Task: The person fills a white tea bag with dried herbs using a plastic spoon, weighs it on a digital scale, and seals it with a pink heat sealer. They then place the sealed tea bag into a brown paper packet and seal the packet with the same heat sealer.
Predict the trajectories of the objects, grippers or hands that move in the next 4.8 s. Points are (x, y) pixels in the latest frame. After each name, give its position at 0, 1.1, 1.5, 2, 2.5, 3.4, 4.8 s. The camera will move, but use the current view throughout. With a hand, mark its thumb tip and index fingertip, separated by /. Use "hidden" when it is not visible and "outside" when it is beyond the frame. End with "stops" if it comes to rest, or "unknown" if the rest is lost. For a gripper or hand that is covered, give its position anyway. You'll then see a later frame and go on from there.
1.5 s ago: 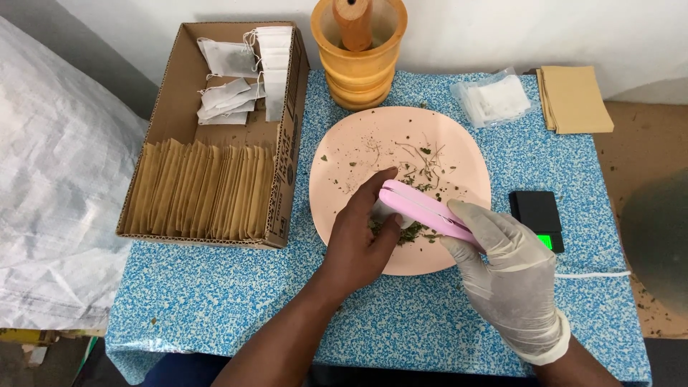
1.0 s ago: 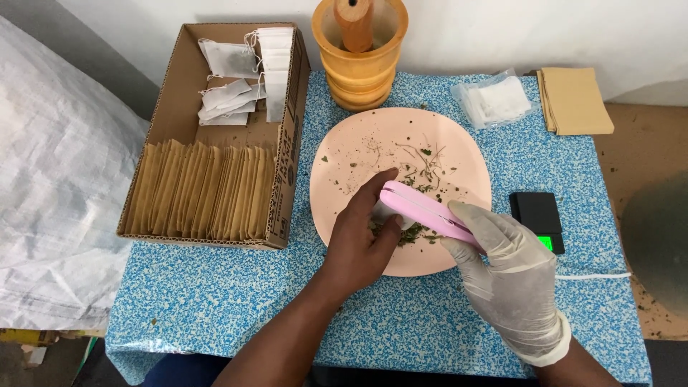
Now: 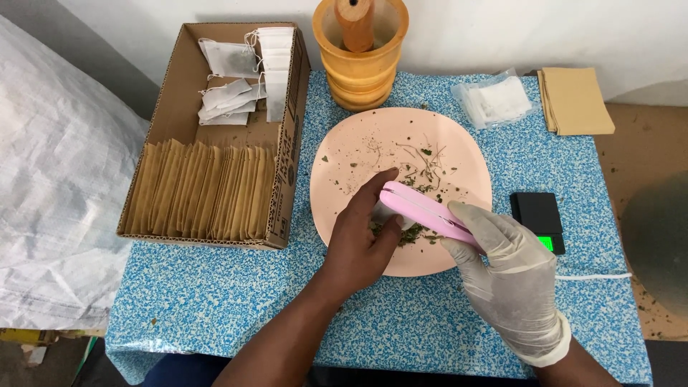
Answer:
pink heat sealer: (441, 218) (441, 219) (441, 219) (441, 219) (441, 218) (441, 219) (523, 178)
filled white tea bag: (385, 213) (385, 214) (385, 213) (385, 214) (385, 213) (385, 214) (403, 205)
right hand: (445, 236)/(454, 206) (444, 236)/(453, 206) (445, 237)/(454, 205) (445, 237)/(453, 205) (444, 236)/(455, 206) (446, 237)/(455, 206) (518, 195)/(525, 169)

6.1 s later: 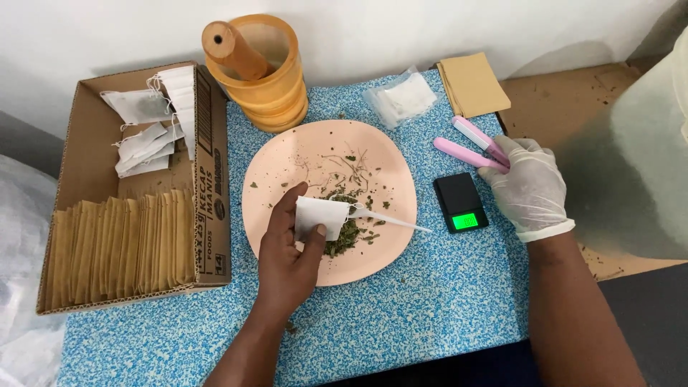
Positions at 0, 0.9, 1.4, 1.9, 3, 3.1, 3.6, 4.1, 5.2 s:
filled white tea bag: (320, 218) (327, 221) (319, 260) (297, 275) (299, 282) stops
brown paper packet: (475, 84) (475, 84) (475, 84) (475, 84) (475, 84) (470, 81) (473, 76) (497, 40) (295, 175)
left hand: (320, 228)/(303, 187) (317, 231)/(305, 187) (300, 260)/(295, 214) (275, 265)/(278, 230) (291, 189)/(289, 164) (291, 193)/(290, 167) (289, 197)/(288, 174) (285, 196)/(286, 176) (261, 188)/(256, 176)
right hand: (480, 167)/(496, 139) (348, 230)/(356, 193) (321, 252)/(326, 220) (316, 273)/(315, 244) (483, 90)/(497, 86) (483, 91)/(496, 85) (488, 92)/(500, 87) (510, 54)/(523, 46) (328, 179)/(346, 127)

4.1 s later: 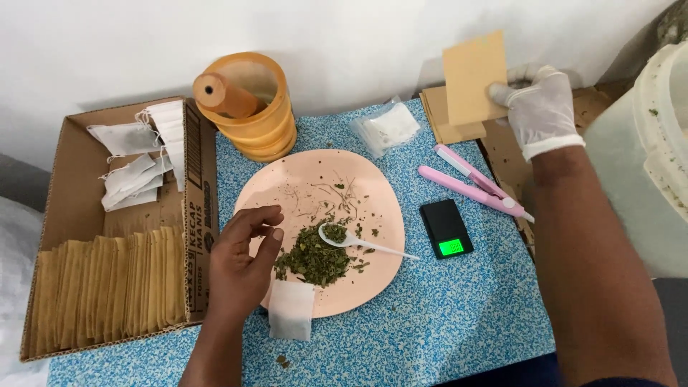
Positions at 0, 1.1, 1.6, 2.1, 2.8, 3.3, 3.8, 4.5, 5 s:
brown paper packet: (475, 78) (283, 213) (279, 227) (242, 226) (261, 234) (253, 226) (258, 221) (246, 223) (267, 246)
left hand: (277, 231)/(278, 211) (253, 223)/(247, 211) (268, 229)/(259, 211) (305, 249)/(273, 216) (292, 243)/(270, 213) (280, 242)/(264, 215) (282, 244)/(270, 220) (279, 240)/(271, 224) (290, 246)/(279, 241)
right hand: (488, 90)/(499, 82) (319, 213)/(335, 162) (314, 222)/(325, 175) (322, 229)/(308, 214) (285, 250)/(284, 222) (303, 245)/(294, 210) (311, 262)/(303, 213) (286, 252)/(284, 228) (304, 237)/(284, 232)

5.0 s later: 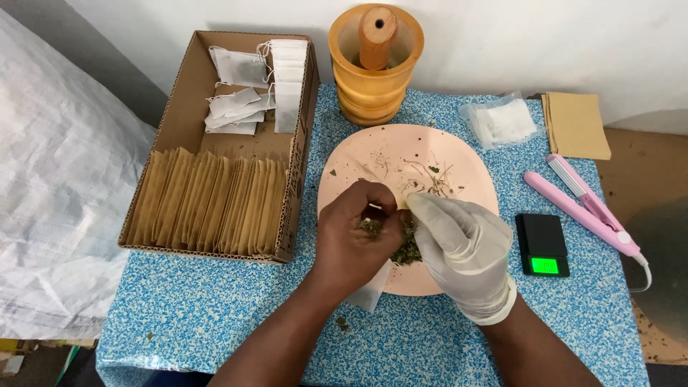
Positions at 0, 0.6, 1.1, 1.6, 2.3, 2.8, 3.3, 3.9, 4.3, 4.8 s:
brown paper packet: (400, 202) (390, 194) (385, 194) (399, 188) (403, 190) (406, 195) (407, 197) (402, 191) (398, 198) (426, 201)
left hand: (399, 212)/(394, 203) (384, 204)/(368, 185) (381, 203)/(386, 177) (395, 202)/(383, 168) (374, 192)/(377, 180) (369, 192)/(375, 181) (372, 193)/(378, 180) (376, 199)/(349, 148) (370, 186)/(351, 132) (382, 230)/(378, 124)
right hand: (423, 206)/(415, 193) (419, 215)/(402, 211) (402, 213)/(394, 202) (436, 198)/(430, 197) (420, 202)/(426, 198) (404, 205)/(428, 164) (404, 208)/(411, 177) (423, 222)/(443, 172) (419, 217)/(429, 179) (436, 235)/(449, 203)

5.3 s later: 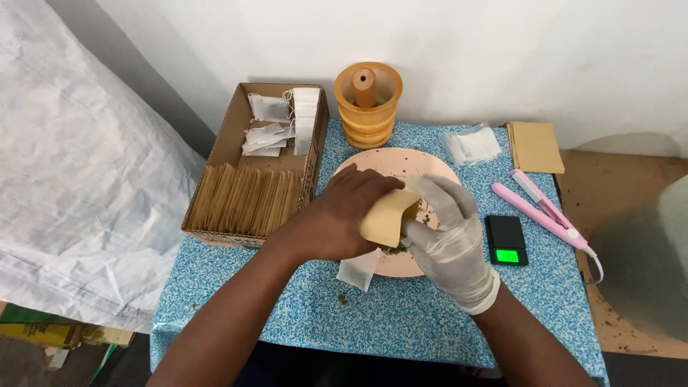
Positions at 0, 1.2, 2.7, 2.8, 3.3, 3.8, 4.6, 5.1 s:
filled white tea bag: (358, 270) (358, 270) (358, 270) (358, 270) (358, 270) (358, 270) (359, 273) (383, 266)
brown paper packet: (385, 217) (397, 234) (385, 231) (383, 239) (374, 248) (346, 229) (339, 233) (353, 239)
left hand: (379, 244)/(402, 183) (380, 260)/(415, 208) (369, 254)/(378, 192) (367, 254)/(391, 198) (359, 265)/(391, 219) (342, 255)/(358, 200) (335, 257)/(353, 203) (351, 261)/(365, 207)
right hand: (392, 223)/(398, 219) (410, 254)/(389, 231) (406, 251)/(382, 225) (401, 253)/(377, 227) (393, 259)/(389, 252) (390, 236)/(386, 215) (360, 246)/(360, 229) (365, 259)/(367, 237)

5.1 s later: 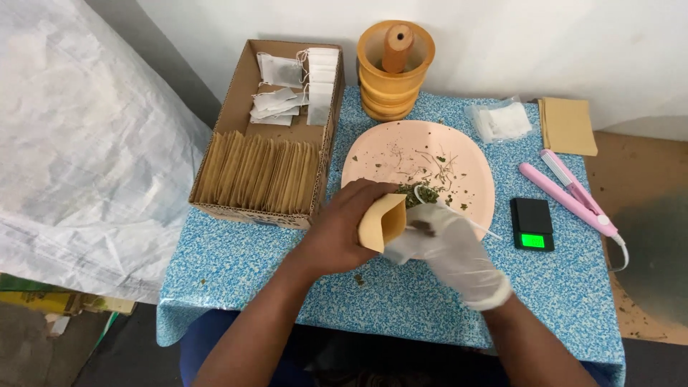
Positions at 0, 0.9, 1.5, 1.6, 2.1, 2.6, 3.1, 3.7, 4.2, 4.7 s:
filled white tea bag: (402, 248) (443, 187) (438, 187) (436, 186) (434, 192) (427, 192) (424, 193) (419, 191) hidden hidden
brown paper packet: (382, 221) (392, 201) (394, 201) (393, 200) (395, 199) (398, 202) (399, 203) (400, 204) (407, 210) (404, 210)
left hand: (377, 245)/(397, 188) (384, 212)/(385, 167) (384, 210)/(387, 166) (384, 210)/(385, 165) (383, 210)/(384, 163) (387, 209)/(388, 166) (386, 211)/(390, 166) (385, 211)/(393, 166) (392, 215)/(403, 174) (395, 219)/(402, 174)
right hand: (390, 242)/(391, 219) (463, 183)/(466, 182) (456, 182)/(459, 182) (454, 182)/(459, 181) (434, 194)/(448, 186) (426, 200)/(444, 189) (418, 201)/(431, 192) (410, 203)/(423, 192) (413, 210)/(419, 186) (418, 204)/(413, 183)

